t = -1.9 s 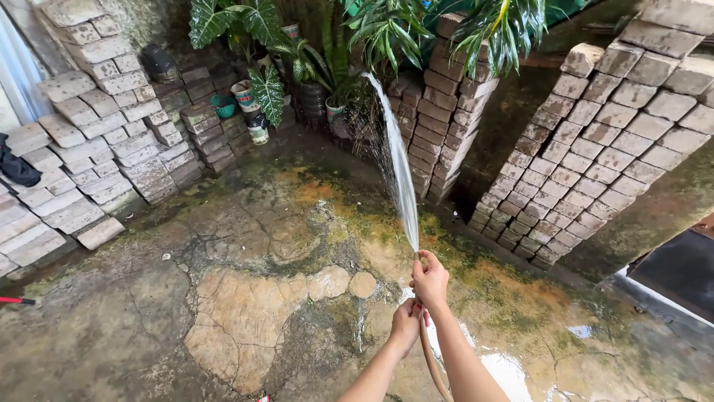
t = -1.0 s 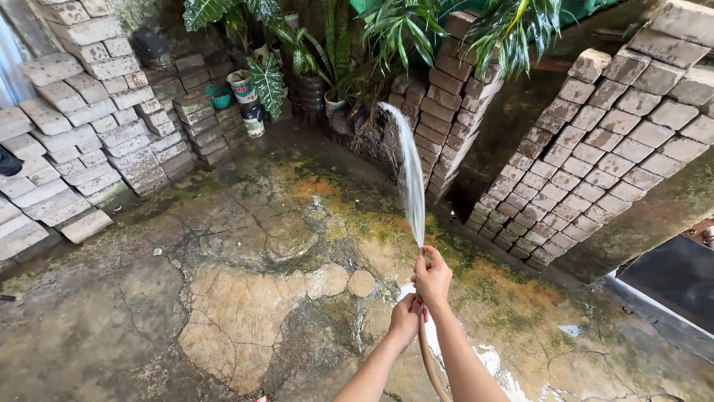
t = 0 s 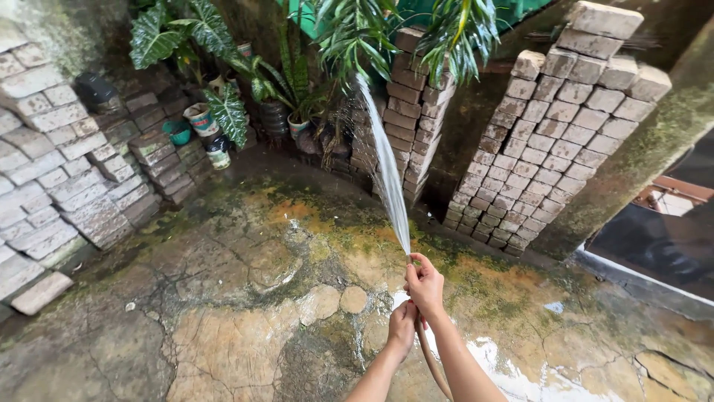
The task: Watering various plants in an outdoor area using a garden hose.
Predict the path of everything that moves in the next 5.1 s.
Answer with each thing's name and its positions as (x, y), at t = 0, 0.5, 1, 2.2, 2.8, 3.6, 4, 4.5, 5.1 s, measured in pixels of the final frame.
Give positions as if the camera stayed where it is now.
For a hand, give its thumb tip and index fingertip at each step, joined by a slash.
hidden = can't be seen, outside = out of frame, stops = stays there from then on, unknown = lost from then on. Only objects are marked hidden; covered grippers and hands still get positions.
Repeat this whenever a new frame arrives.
tan garden hose: (424, 341) (426, 354) (467, 401) outside outside (452, 392) (462, 367) (510, 372) (511, 344)
left hand: (413, 300)/(421, 318) (417, 306)/(425, 326) (451, 342)/(464, 362) (435, 363)/(446, 387) (440, 359)/(451, 383) (433, 324)/(448, 341) (430, 307)/(442, 315) (415, 273)/(426, 280) (466, 299)/(472, 309)
right hand: (410, 265)/(406, 257) (416, 272)/(414, 261) (449, 304)/(447, 289) (430, 323)/(429, 304) (436, 319)/(435, 303) (443, 293)/(444, 272) (456, 398)/(457, 383) (507, 385)/(499, 394) (508, 347)/(499, 361)

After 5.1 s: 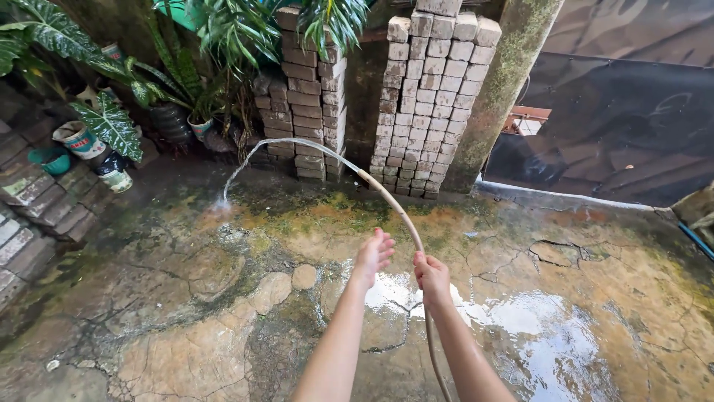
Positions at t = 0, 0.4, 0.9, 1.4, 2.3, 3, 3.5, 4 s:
tan garden hose: (419, 248) (436, 320) (480, 354) (375, 278) (369, 279) (369, 271) (364, 277) (362, 273)
left hand: (381, 226)/(390, 235) (400, 251)/(408, 257) (371, 235)/(382, 241) (369, 273)/(381, 282) (374, 293)/(389, 305) (377, 291)/(391, 309) unknown
right hand: (418, 251)/(414, 263) (399, 265)/(404, 265) (423, 312)/(424, 308) (395, 241)/(393, 237) (343, 206)/(337, 194) (350, 201)/(344, 190) (347, 214)/(343, 197) (345, 219)/(341, 202)

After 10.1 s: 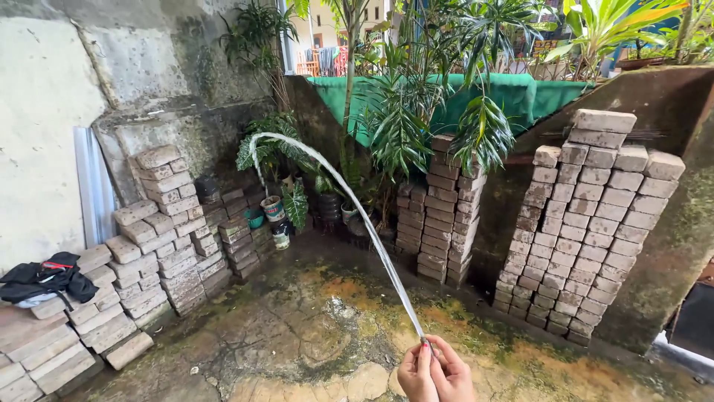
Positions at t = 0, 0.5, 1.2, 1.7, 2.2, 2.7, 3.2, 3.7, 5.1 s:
tan garden hose: (431, 352) (452, 378) outside outside outside outside (504, 384) (523, 395) (527, 400)
right hand: (427, 357)/(422, 339) (448, 360)/(445, 347) (510, 365)/(511, 353) (532, 366)/(533, 351) (519, 362)/(517, 346) (509, 362)/(508, 344) (504, 364)/(502, 346) (525, 366)/(528, 345) (530, 354)/(534, 333)

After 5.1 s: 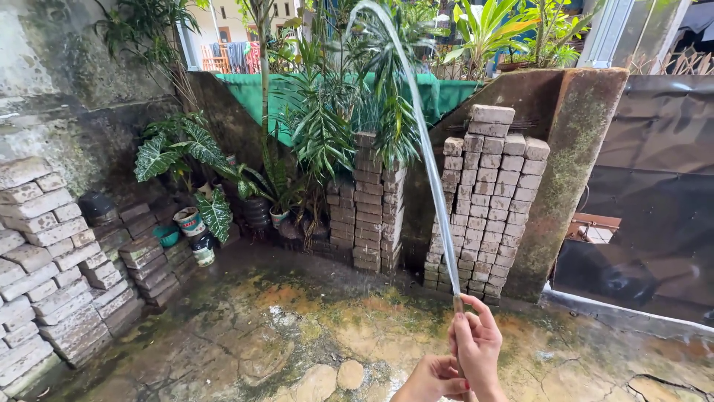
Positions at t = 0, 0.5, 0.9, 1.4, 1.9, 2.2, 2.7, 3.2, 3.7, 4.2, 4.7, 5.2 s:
tan garden hose: (460, 355) (466, 358) (470, 354) (475, 365) (471, 352) (470, 345) (472, 338) (469, 330) (471, 317) stops
left hand: (470, 386)/(470, 379) (473, 384)/(475, 376) (478, 376)/(480, 368) (480, 365)/(482, 358) (469, 345)/(474, 346) (464, 329)/(471, 331) (466, 323)/(473, 328) (464, 314)/(469, 319) (468, 301)/(473, 302) (465, 299)/(471, 302) (463, 297)/(469, 297) (468, 300)/(474, 300)
right hand: (458, 316)/(459, 298) (464, 315)/(465, 296) (469, 307)/(472, 289) (470, 298)/(472, 279) (462, 281)/(463, 264) (459, 268)/(460, 251) (464, 262)/(464, 247) (460, 252)/(460, 239) (460, 236)/(460, 223) (457, 234)/(456, 221) (453, 233)/(452, 221) (460, 234)/(460, 222)

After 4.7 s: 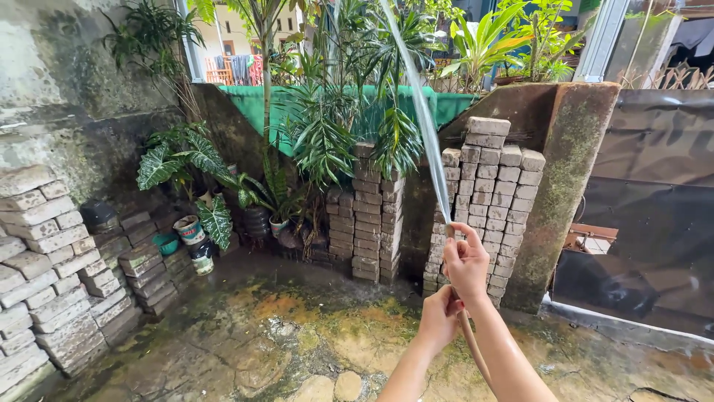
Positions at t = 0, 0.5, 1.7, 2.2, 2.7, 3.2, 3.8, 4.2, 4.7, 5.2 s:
tan garden hose: (464, 322) (466, 323) (471, 348) (461, 366) (434, 363) (430, 370) (427, 369) (425, 371) (423, 378) (413, 381)
left hand: (458, 304)/(465, 305) (464, 307)/(469, 307) (469, 343)/(477, 346) (456, 367)/(468, 369) (433, 358)/(436, 363) (428, 359)/(433, 363) (423, 358)/(427, 361) (422, 359)/(427, 360) (419, 366)/(425, 366) (410, 368)/(411, 373)
right hand: (448, 241)/(447, 229) (455, 241)/(455, 230) (463, 277)/(460, 267) (449, 299)/(445, 289) (417, 297)/(414, 285) (416, 300)/(415, 286) (413, 298)/(414, 283) (409, 299)/(408, 284) (403, 305)/(402, 291) (384, 310)/(380, 300)

